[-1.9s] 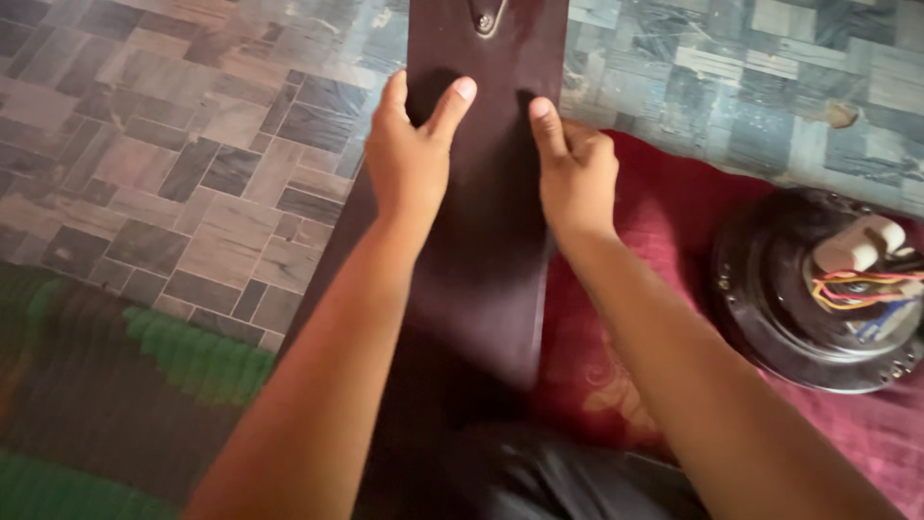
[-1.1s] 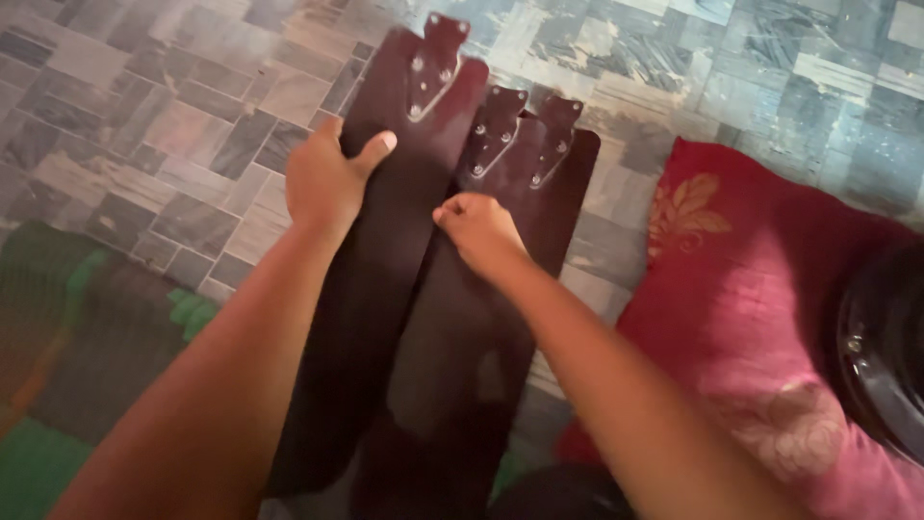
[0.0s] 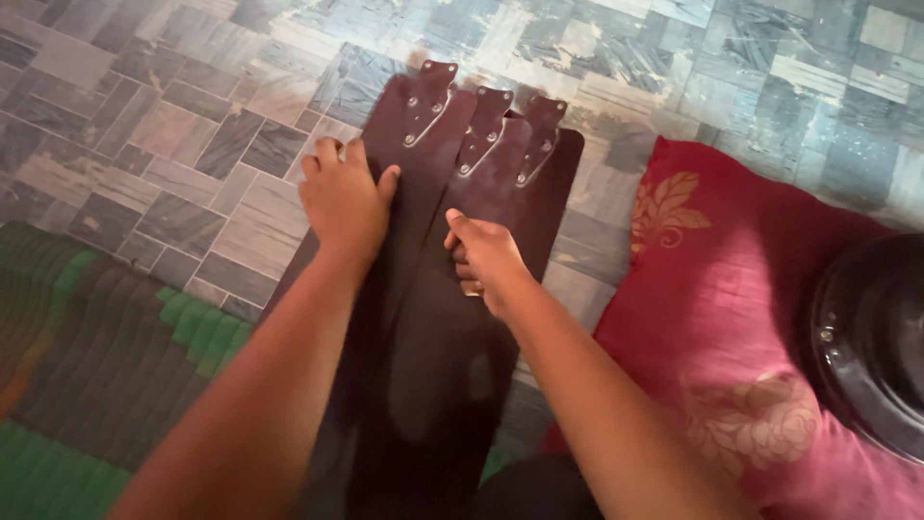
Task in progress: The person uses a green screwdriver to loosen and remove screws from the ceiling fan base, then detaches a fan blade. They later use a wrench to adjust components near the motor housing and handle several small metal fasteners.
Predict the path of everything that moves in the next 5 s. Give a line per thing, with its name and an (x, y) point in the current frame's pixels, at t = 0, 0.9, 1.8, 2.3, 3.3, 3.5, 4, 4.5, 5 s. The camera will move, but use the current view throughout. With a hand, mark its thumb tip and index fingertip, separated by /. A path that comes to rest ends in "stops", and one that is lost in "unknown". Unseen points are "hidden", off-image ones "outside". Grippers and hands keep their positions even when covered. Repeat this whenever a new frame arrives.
dark brown fan blade: (361, 303) (492, 337) stops
ceiling fan motor with downrod and canopy: (884, 344) (884, 344) (898, 323) outside outside stops
left hand: (394, 172)/(356, 146) (764, 228)/(774, 223) (878, 334)/(880, 285) (904, 344)/(921, 284) outside outside outside outside outside
right hand: (453, 213)/(458, 244) (816, 296)/(786, 282) outside outside outside outside outside outside/(918, 473) outside

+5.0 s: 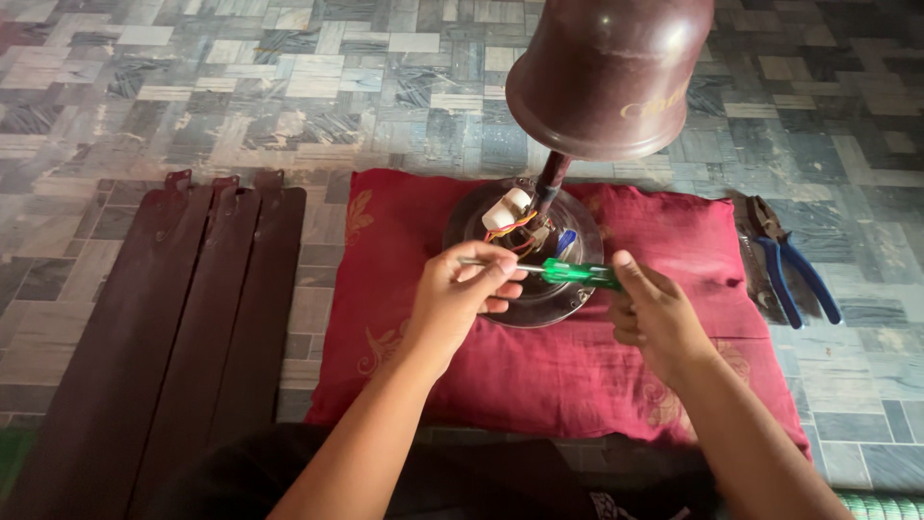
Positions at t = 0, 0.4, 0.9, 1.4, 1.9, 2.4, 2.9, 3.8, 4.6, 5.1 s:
green-handled screwdriver: (549, 270) (603, 300) (601, 310) (597, 307) (602, 300) stops
handful of small metal screws: hidden hidden hidden hidden hidden (531, 333) (516, 332) (520, 308) (653, 279) (659, 275)
silver open-ended wrench: (754, 270) (754, 270) (754, 270) (754, 270) (754, 270) (754, 270) (754, 270) (754, 270) (754, 270) (768, 245)
left hand: (507, 259)/(513, 260) (550, 334)/(544, 323) (538, 352)/(547, 339) (557, 348)/(545, 337) (549, 313)/(556, 307) (517, 296)/(549, 306) (504, 290)/(532, 305) (505, 270)/(541, 267) (637, 248)/(677, 242) (641, 246)/(680, 237)
right hand: (625, 256)/(626, 284) (672, 253)/(661, 278) (660, 263)/(640, 262) (667, 258)/(650, 251) (583, 281)/(571, 283) (509, 320)/(507, 315) (536, 307)/(516, 322) (696, 258)/(684, 253) (761, 271)/(746, 268) (729, 275)/(736, 254)

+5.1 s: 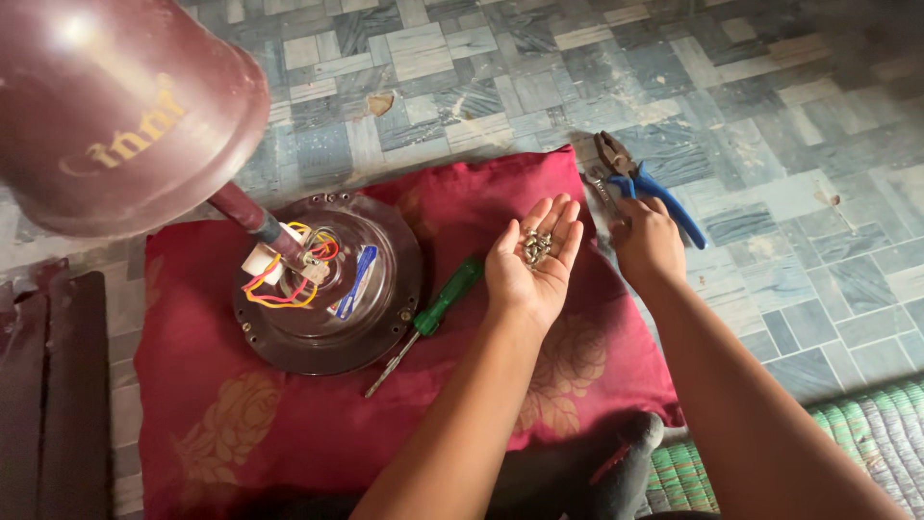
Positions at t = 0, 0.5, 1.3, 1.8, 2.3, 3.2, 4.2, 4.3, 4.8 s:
handful of small metal screws: (536, 247) (541, 247) (479, 261) (298, 339) (274, 336) (257, 339) (260, 329) stops
silver open-ended wrench: (606, 202) (609, 204) (511, 174) (266, 339) (158, 373) (83, 398) (73, 405) (84, 401) (198, 373)
left hand: (511, 220)/(547, 200) (516, 217)/(554, 203) (451, 228)/(494, 218) (267, 303)/(308, 289) (241, 300)/(278, 284) (225, 301)/(261, 288) (228, 296)/(263, 285) (230, 293)/(259, 284) (234, 292)/(249, 298)
right hand: (617, 224)/(621, 199) (609, 234)/(633, 238) (556, 199)/(551, 188) (427, 314)/(410, 302) (396, 328)/(378, 318) (372, 340)/(352, 329) (370, 333)/(357, 324) (370, 333)/(358, 318) (398, 320)/(401, 294)

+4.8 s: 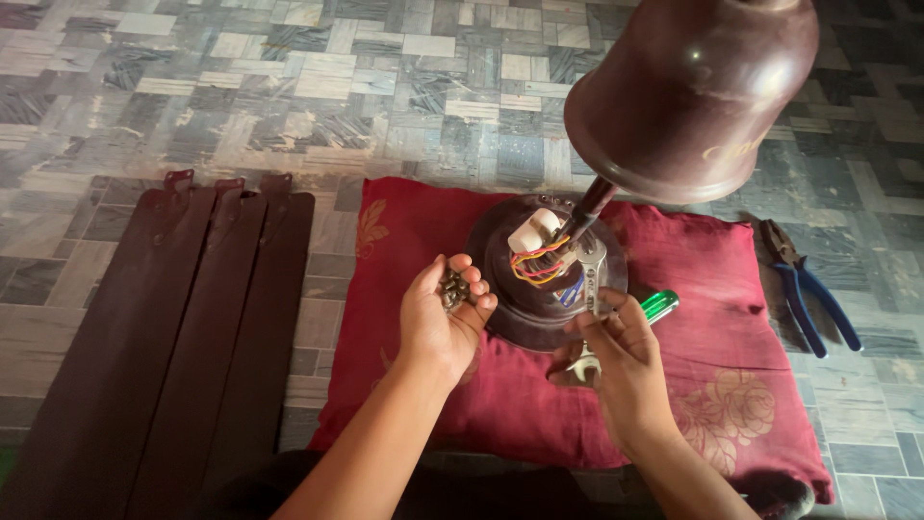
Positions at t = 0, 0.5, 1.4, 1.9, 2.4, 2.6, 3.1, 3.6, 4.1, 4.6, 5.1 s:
silver open-ended wrench: (589, 306) (588, 300) (558, 299) (577, 276) (587, 270) (579, 272) (594, 270) (601, 263) (582, 267) (602, 260) (593, 255)
left hand: (439, 256)/(459, 264) (440, 260)/(460, 267) (455, 254)/(469, 261) (474, 254)/(483, 260) (477, 257)/(489, 267) (481, 253)/(496, 264) (514, 248)/(526, 236) (508, 243)/(526, 233) stops
right hand: (585, 320)/(585, 299) (582, 343)/(591, 291) (538, 317)/(567, 278) (562, 314)/(581, 267) (587, 291)/(588, 250) (572, 301)/(579, 258) (602, 306)/(594, 268) (612, 284)/(598, 255) (592, 301)/(582, 256) (620, 280)/(599, 247) (615, 282)/(595, 245)

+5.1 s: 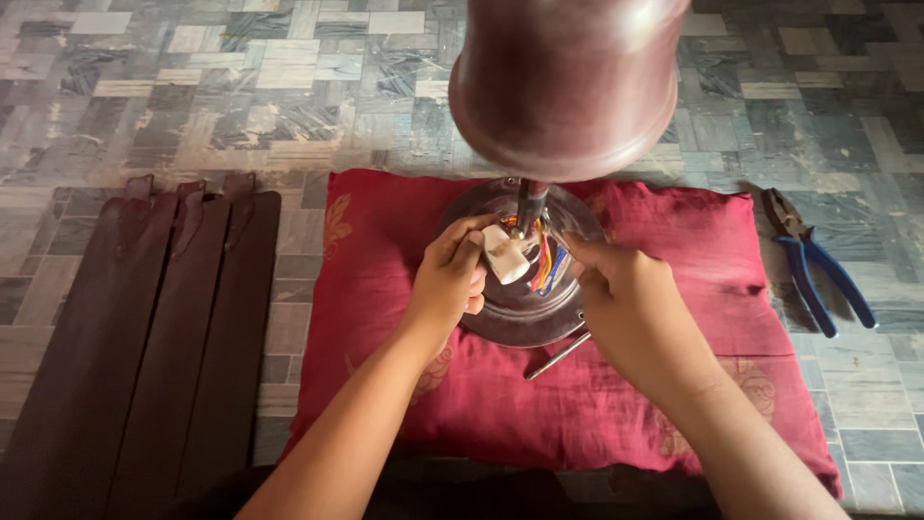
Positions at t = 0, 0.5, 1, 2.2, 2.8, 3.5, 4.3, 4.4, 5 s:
silver open-ended wrench: (564, 243) (558, 259) (565, 241) (562, 239) (564, 249) (557, 247) (562, 225) (562, 222) (560, 205)
left hand: (478, 233)/(499, 224) (481, 238)/(498, 230) (477, 237)/(496, 230) (490, 215)/(485, 181) (536, 182)/(525, 171) (539, 180)/(548, 182) (546, 175)/(555, 172) (544, 174)/(550, 174) (540, 176)/(550, 159)
right hand: (589, 271)/(566, 232) (564, 285)/(560, 246) (576, 271)/(564, 240) (594, 267)/(571, 230) (583, 272)/(571, 241) (572, 281)/(570, 254) (573, 264)/(563, 263) (575, 250)/(572, 255) (570, 191)/(596, 206)

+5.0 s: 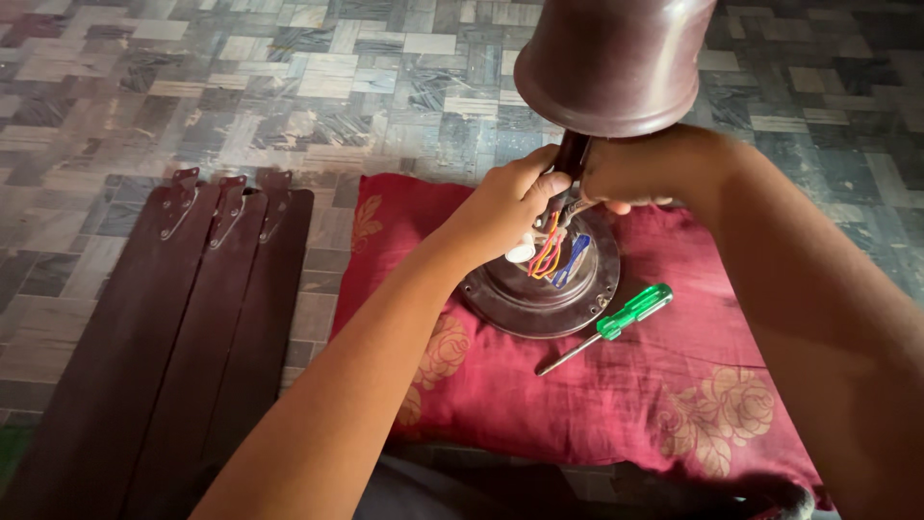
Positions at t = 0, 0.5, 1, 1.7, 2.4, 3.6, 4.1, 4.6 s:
silver open-ended wrench: (580, 207) (591, 189) (589, 181) (587, 169) (583, 152) (531, 130) (527, 134) (558, 142)
left hand: (563, 177)/(573, 163) (553, 175)/(562, 163) (564, 173)/(570, 164) (561, 175)/(560, 163) (565, 179)/(542, 171) (563, 179)/(552, 154) (563, 197)/(555, 141) (568, 189)/(547, 169)
right hand: (590, 194)/(614, 209) (595, 174)/(613, 181) (617, 138)/(592, 155) (626, 120)/(611, 125) (601, 108)/(598, 121) (523, 91)/(521, 110) (509, 90)/(515, 103) (569, 97)/(561, 117)

